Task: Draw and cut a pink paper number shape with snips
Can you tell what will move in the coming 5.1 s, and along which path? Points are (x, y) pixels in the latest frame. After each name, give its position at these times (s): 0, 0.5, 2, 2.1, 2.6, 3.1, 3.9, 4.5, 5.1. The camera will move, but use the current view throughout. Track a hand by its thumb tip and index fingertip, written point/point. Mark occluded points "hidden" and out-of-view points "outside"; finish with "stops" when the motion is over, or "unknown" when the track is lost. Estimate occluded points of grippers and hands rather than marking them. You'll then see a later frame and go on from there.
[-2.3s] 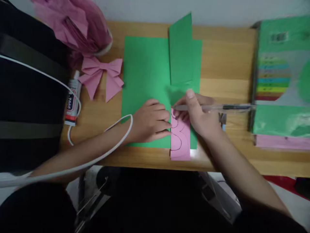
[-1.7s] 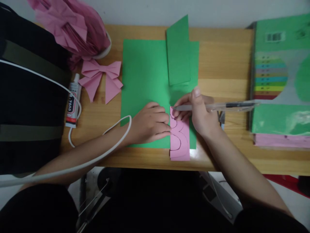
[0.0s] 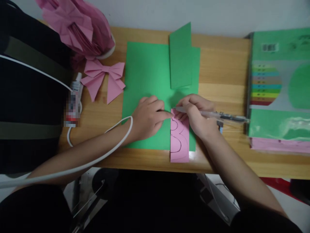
clear pen with black ink: (211, 115) (219, 113) (210, 113) (210, 113) (211, 114) (212, 113) (212, 114) (214, 114) (216, 113)
left hand: (164, 115)/(171, 117) (162, 111)/(169, 117) (169, 117)/(169, 115) stops
right hand: (182, 102)/(179, 111) (188, 103)/(183, 109) (184, 105)/(177, 111) (184, 105)/(177, 111) (183, 105)/(177, 110) (185, 106)/(178, 111) (185, 106)/(178, 111) (185, 106)/(179, 111) (187, 107)/(181, 112)

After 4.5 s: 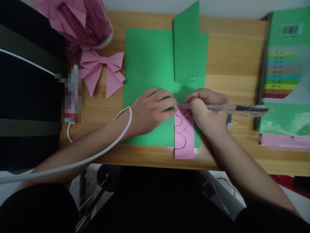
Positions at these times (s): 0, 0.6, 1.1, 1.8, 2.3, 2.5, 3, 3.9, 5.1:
clear pen with black ink: (223, 108) (225, 107) (227, 108) (229, 108) (230, 108) (231, 108) (229, 109) (232, 109) outside
right hand: (190, 100)/(184, 105) (193, 101)/(186, 107) (194, 101)/(187, 108) (195, 102)/(189, 109) (196, 101)/(190, 109) (196, 101)/(191, 110) (195, 102)/(190, 109) (196, 102)/(194, 111) (286, 67)/(225, 92)

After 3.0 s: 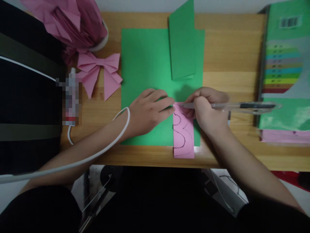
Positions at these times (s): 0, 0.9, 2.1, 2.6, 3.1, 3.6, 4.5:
clear pen with black ink: (228, 106) (230, 106) outside (200, 154) (199, 153) (234, 109) (223, 108)
left hand: (169, 112)/(171, 110) (169, 112)/(172, 109) (168, 112)/(171, 110) (160, 106)/(170, 109) (163, 112)/(176, 114) (166, 116)/(177, 115) (168, 115)/(177, 115)
right hand: (193, 100)/(188, 107) (194, 100)/(192, 110) (282, 61)/(222, 89) (191, 138)/(183, 126) (192, 135)/(183, 126) (209, 89)/(190, 104) (194, 100)/(188, 106)

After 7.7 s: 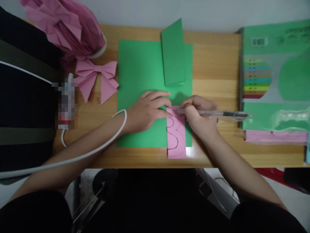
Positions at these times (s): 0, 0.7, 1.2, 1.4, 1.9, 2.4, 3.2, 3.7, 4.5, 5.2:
clear pen with black ink: (211, 113) (211, 113) (211, 113) (212, 113) (215, 113) (212, 113) (215, 114) (217, 113) stops
right hand: (187, 106)/(181, 110) (186, 105)/(180, 110) (185, 105)/(179, 109) (186, 106)/(180, 109) (188, 106)/(182, 111) (187, 106)/(179, 109) (188, 106)/(181, 111) (188, 107)/(184, 114) (188, 108)/(185, 114) (187, 108)/(187, 115)

